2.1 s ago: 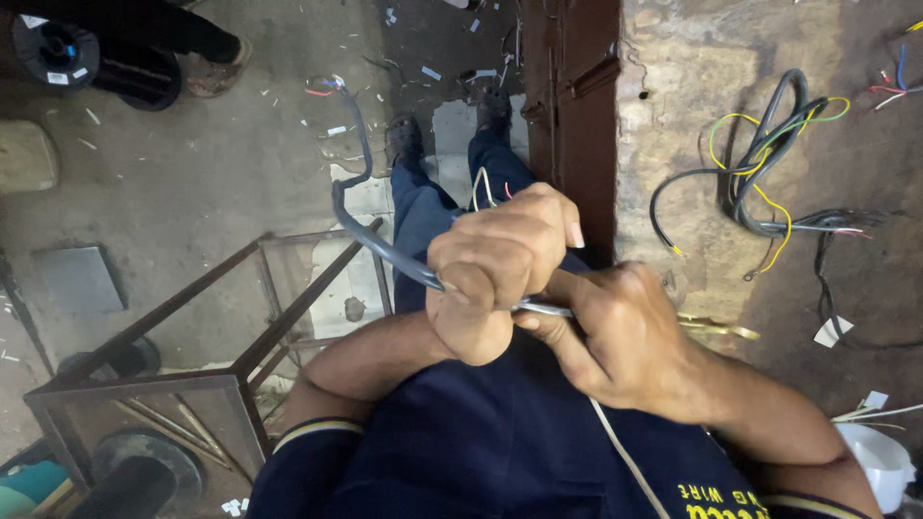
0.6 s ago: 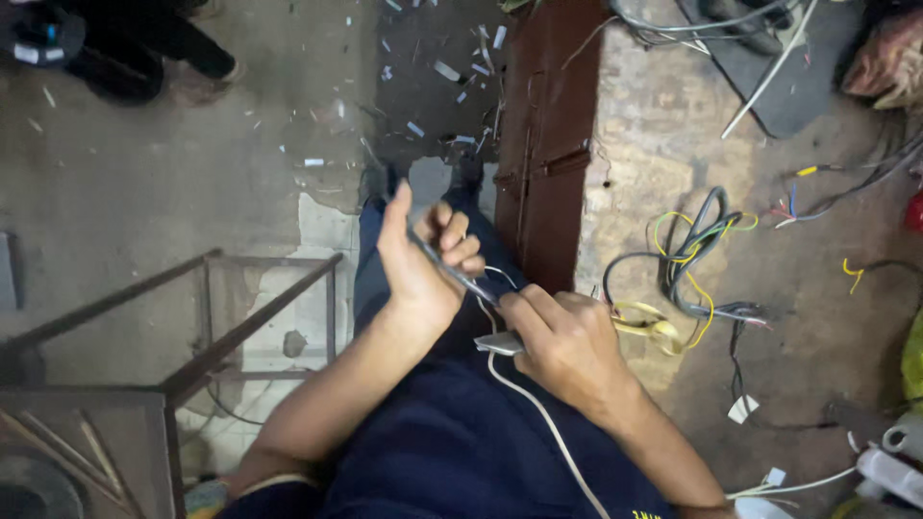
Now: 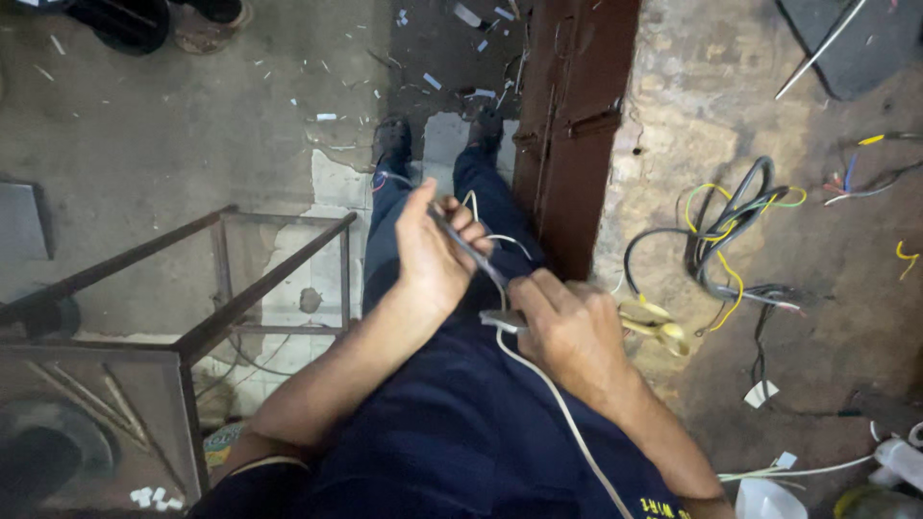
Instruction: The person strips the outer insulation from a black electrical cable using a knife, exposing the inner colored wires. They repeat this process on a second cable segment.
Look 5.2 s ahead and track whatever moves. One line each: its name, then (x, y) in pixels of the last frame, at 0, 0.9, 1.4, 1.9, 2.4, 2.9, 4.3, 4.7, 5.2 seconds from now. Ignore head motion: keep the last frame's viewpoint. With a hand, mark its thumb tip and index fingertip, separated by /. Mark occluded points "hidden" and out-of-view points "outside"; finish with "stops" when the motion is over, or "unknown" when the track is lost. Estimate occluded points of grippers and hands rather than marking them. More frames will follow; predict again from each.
dark grey cable with colored inner wires: (461, 242) (411, 243) (425, 236) (409, 215) (399, 220) (416, 262) (445, 287) (428, 274) (439, 283)
large scissors with brass handles: (584, 324) (601, 364) (604, 363) (607, 369) (583, 355) (607, 371) (619, 374) (618, 368) (618, 363)
left hand: (427, 185)/(448, 212) (358, 224)/(449, 276) (410, 302)/(477, 303) (415, 235)/(468, 288) (401, 244)/(455, 297) (433, 304)/(478, 346) (482, 336)/(500, 363) (466, 308)/(485, 338) (490, 325)/(487, 354)
right hand: (524, 319)/(515, 302) (546, 356)/(543, 349) (524, 348)/(539, 351) (526, 338)/(529, 329) (515, 333)/(524, 329) (522, 362)/(523, 356) (524, 370)/(528, 358) (517, 357)/(521, 333) (525, 364)/(525, 344)

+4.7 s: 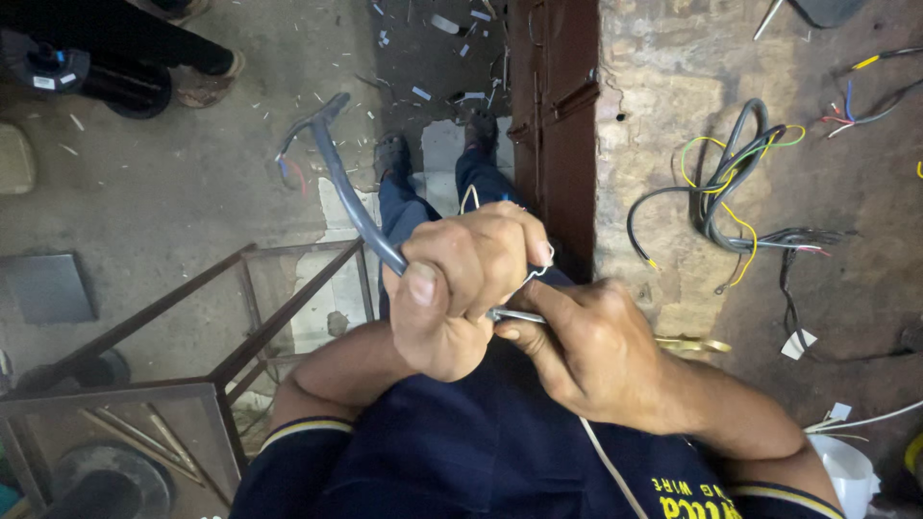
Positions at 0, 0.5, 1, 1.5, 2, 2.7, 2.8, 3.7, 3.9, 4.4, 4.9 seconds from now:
dark grey cable with colored inner wires: (387, 252) (396, 259) (430, 249) (417, 263) (370, 191) (384, 209) (399, 213) (413, 219) (406, 226) (404, 247) (449, 245)
large scissors with brass handles: (609, 332) (607, 326) (616, 326) (604, 328) (698, 263) (580, 325) (580, 326) (584, 329) (581, 327) (578, 338) (581, 337)
left hand: (419, 276)/(457, 311) (436, 287)/(461, 325) (485, 285)/(486, 315) (468, 297)/(477, 326) (378, 208)/(396, 272) (408, 249)/(417, 288) (419, 257)/(425, 289) (436, 249)/(452, 286) (431, 260)/(456, 284) (421, 288)/(440, 316) (471, 308)/(471, 318)
right hand: (507, 332)/(510, 309) (515, 337)/(514, 319) (511, 331)/(517, 325) (513, 332)/(517, 308) (733, 263)/(697, 243) (534, 333)/(542, 337) (528, 332)/(542, 335) (523, 321)/(538, 324) (520, 318)/(527, 316) (529, 345)/(534, 340) (522, 343)/(522, 337)

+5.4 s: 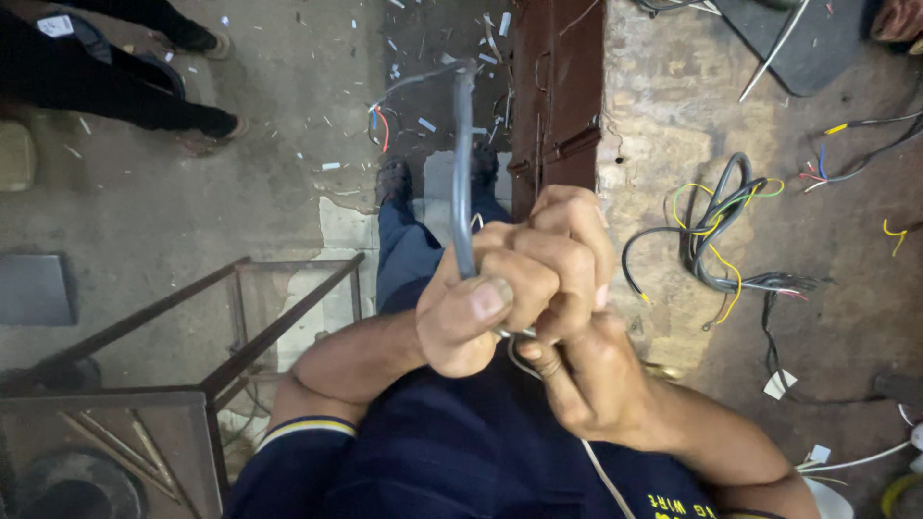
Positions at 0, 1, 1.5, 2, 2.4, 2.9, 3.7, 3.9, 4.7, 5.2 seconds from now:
dark grey cable with colored inner wires: (463, 252) (498, 260) (472, 267) (446, 234) (412, 244) (400, 243) (412, 229) (407, 257) (356, 273) (370, 301)
large scissors with brass handles: (584, 353) (595, 359) (588, 351) (566, 330) (562, 339) (573, 348) (578, 351) (581, 354) (573, 350) (612, 377)
left hand: (500, 303)/(488, 323) (523, 316)/(505, 334) (514, 323)/(504, 334) (463, 280)/(475, 304) (332, 142)/(410, 247) (316, 223)/(414, 287) (410, 261)/(456, 303) (417, 275)/(458, 311) (343, 303)/(435, 332) (362, 338)/(438, 357)
right hand: (528, 342)/(533, 334) (528, 363)/(524, 348) (522, 346)/(520, 334) (499, 334)/(519, 310) (492, 341)/(510, 316) (515, 355)/(519, 349) (513, 340)/(518, 340) (511, 343)/(516, 338) (517, 354)/(512, 340) (529, 382)/(544, 385)

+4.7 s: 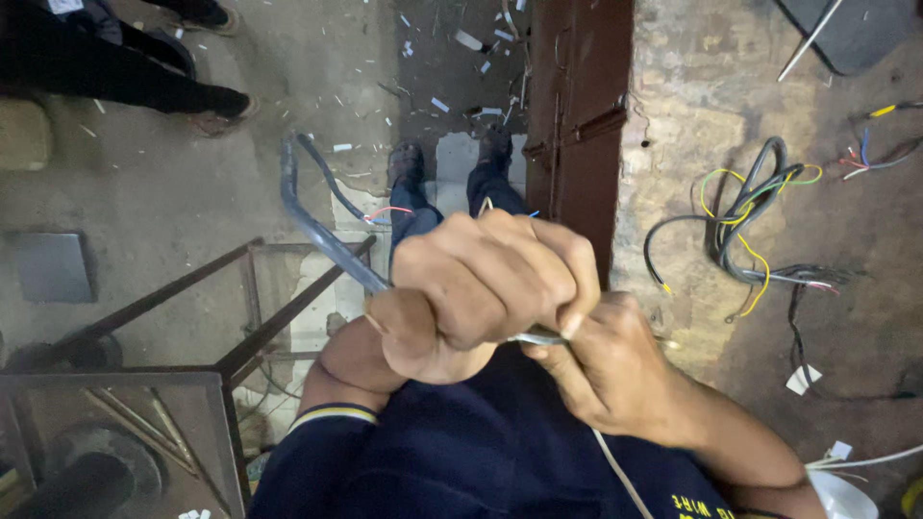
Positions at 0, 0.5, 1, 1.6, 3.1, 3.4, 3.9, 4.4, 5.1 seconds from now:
dark grey cable with colored inner wires: (363, 274) (378, 304) (425, 306) (428, 289) (459, 231) (474, 221) (452, 203) (461, 200) (500, 197)
large scissors with brass handles: (591, 343) (632, 372) (629, 371) (635, 355) (610, 325) (607, 315) (620, 315) (603, 325) (626, 334)
left hand: (348, 312)/(448, 331) (369, 351)/(451, 358) (499, 338)/(511, 357) (505, 341)/(497, 353) (390, 102)/(438, 177) (419, 129)/(467, 169) (397, 162)/(467, 218) (421, 199)/(484, 263) (502, 230)/(506, 281)
right hand: (533, 346)/(528, 332) (545, 375)/(560, 379) (555, 360)/(556, 353) (553, 361)/(554, 364) (534, 308)/(543, 299) (543, 294)/(551, 284) (594, 325)/(574, 297) (548, 320)/(557, 333) (546, 328)/(547, 324)

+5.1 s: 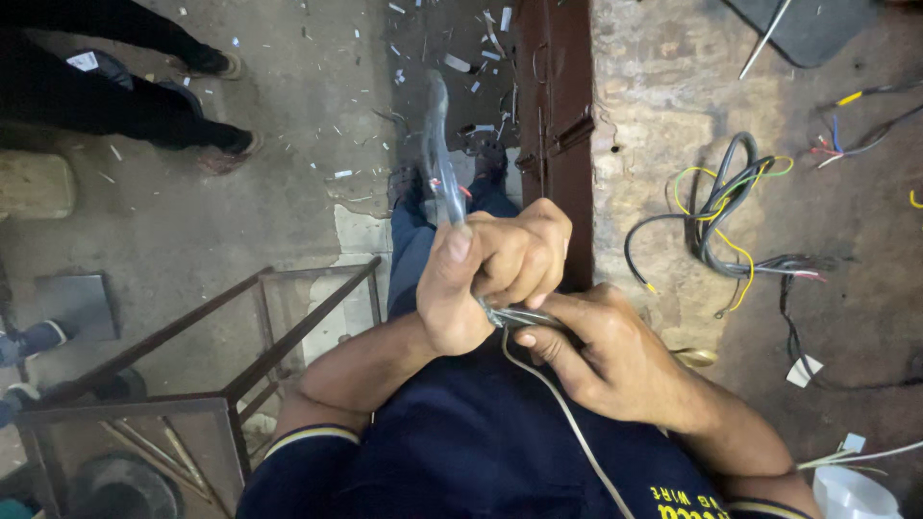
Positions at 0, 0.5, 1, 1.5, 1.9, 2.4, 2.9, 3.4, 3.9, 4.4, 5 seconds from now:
dark grey cable with colored inner wires: (454, 209) (437, 228) (429, 259) (448, 262) (444, 276) (456, 251) (486, 256) (449, 242) (458, 211) (457, 206) (448, 218)
large scissors with brass handles: (598, 334) (590, 346) (611, 355) (597, 346) (599, 349) (614, 337) (612, 336) (597, 323) (557, 271) (563, 249) (569, 243)
left hand: (450, 237)/(472, 287) (448, 252)/(471, 298) (433, 292)/(469, 333) (474, 297)/(487, 320) (477, 315)/(494, 330) (479, 293)/(491, 321) (513, 288)/(518, 316) (459, 269)/(492, 308) (534, 239)/(505, 205) (508, 243)/(492, 208) (448, 218)/(459, 214)
right hand: (522, 333)/(525, 330) (514, 340)/(522, 330) (540, 362)/(538, 358) (525, 351)/(528, 348) (524, 340)/(535, 339) (538, 341)/(537, 342) (533, 336)/(547, 335) (518, 332)/(525, 318) (515, 266)/(513, 266) (518, 239)/(513, 237) (524, 249)/(522, 266)

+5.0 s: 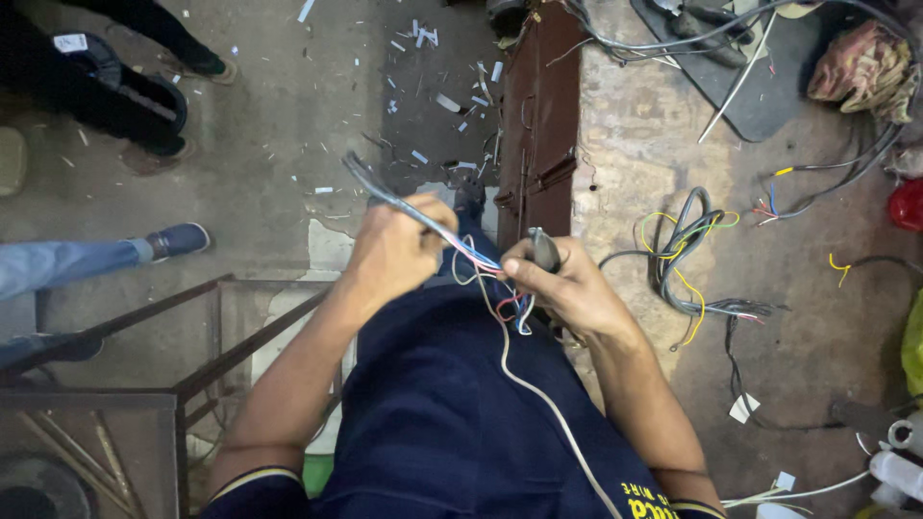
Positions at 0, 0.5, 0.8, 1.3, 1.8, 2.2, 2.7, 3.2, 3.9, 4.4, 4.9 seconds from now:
dark grey cable with colored inner wires: (437, 231) (461, 220) (475, 219) (465, 210) (470, 180) (455, 177) (457, 186) (439, 186) (459, 221) (467, 250) (468, 252)
large scissors with brass handles: (548, 262) (578, 258) (572, 247) (558, 268) (580, 311) (631, 280) (599, 273) (589, 301) (570, 306) (529, 275) (528, 281)
left hand: (435, 232)/(447, 229) (411, 242)/(430, 225) (452, 241)/(463, 231) (448, 192)/(481, 199) (465, 195)/(474, 212) (465, 188)/(461, 204) (479, 194)/(465, 213) (459, 203)/(450, 217) (471, 248)/(463, 235) (472, 279)/(479, 262) (477, 282)/(477, 260)
right hand: (507, 265)/(504, 281) (532, 255)/(526, 271) (531, 247)/(528, 263) (522, 264)/(517, 274) (525, 305)/(525, 302) (606, 252)/(595, 240) (592, 255)/(605, 224) (586, 362)/(593, 325) (553, 368)/(586, 325) (501, 342)/(547, 296) (512, 337)/(549, 317)

